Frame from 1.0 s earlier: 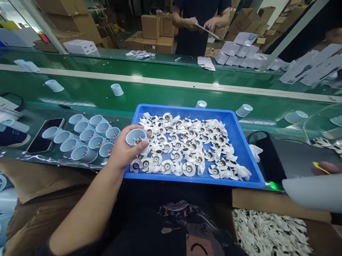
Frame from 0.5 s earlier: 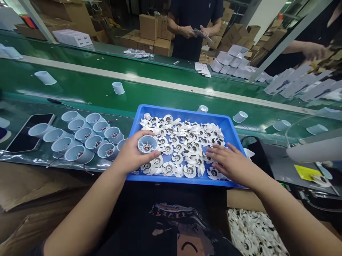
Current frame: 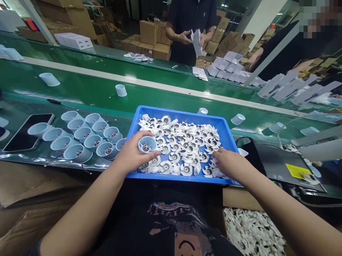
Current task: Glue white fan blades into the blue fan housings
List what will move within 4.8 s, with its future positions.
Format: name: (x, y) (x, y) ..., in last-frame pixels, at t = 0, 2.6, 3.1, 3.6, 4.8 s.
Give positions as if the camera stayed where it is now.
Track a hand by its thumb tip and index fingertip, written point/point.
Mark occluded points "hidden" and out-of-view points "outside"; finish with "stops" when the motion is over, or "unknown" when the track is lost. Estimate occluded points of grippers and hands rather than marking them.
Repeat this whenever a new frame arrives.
light blue fan housing: (121, 90) (136, 95) (128, 72) (146, 152) (253, 205)
white glue dispenser with green cap: (322, 151) (322, 151) (322, 151) (301, 158) (319, 154)
left hand: (159, 151)/(151, 138) (141, 95)/(138, 92) (137, 59)/(137, 65) (154, 147)/(169, 133) (271, 235)/(253, 192)

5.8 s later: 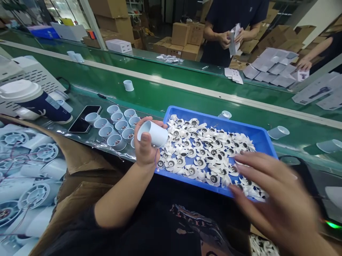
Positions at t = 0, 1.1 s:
light blue fan housing: (153, 134) (148, 159)
left hand: (147, 133)/(151, 121) (155, 172)/(152, 141)
right hand: (209, 175)/(203, 159) (183, 149)/(182, 154)

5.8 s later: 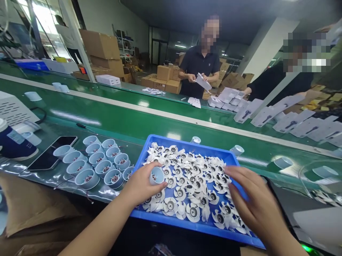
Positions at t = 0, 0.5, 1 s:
white fan blade: hidden (200, 172) (190, 175)
left hand: (164, 182)/(162, 167) (166, 185)/(164, 168) (159, 184)/(156, 161)
right hand: (220, 179)/(218, 166) (195, 174)/(194, 170) (187, 178)/(188, 172)

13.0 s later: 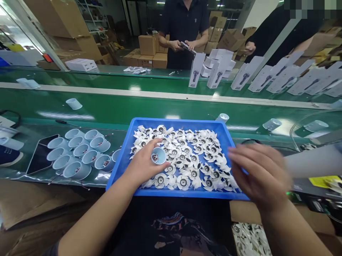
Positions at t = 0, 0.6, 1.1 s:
light blue fan housing: (158, 156) (161, 157) (162, 170)
white fan blade: hidden (199, 133) (167, 169)
left hand: (167, 163)/(162, 141) (165, 166)/(164, 145) (173, 175)/(172, 156)
right hand: (217, 148)/(213, 145) (194, 133)/(198, 132) (172, 170)/(167, 164)

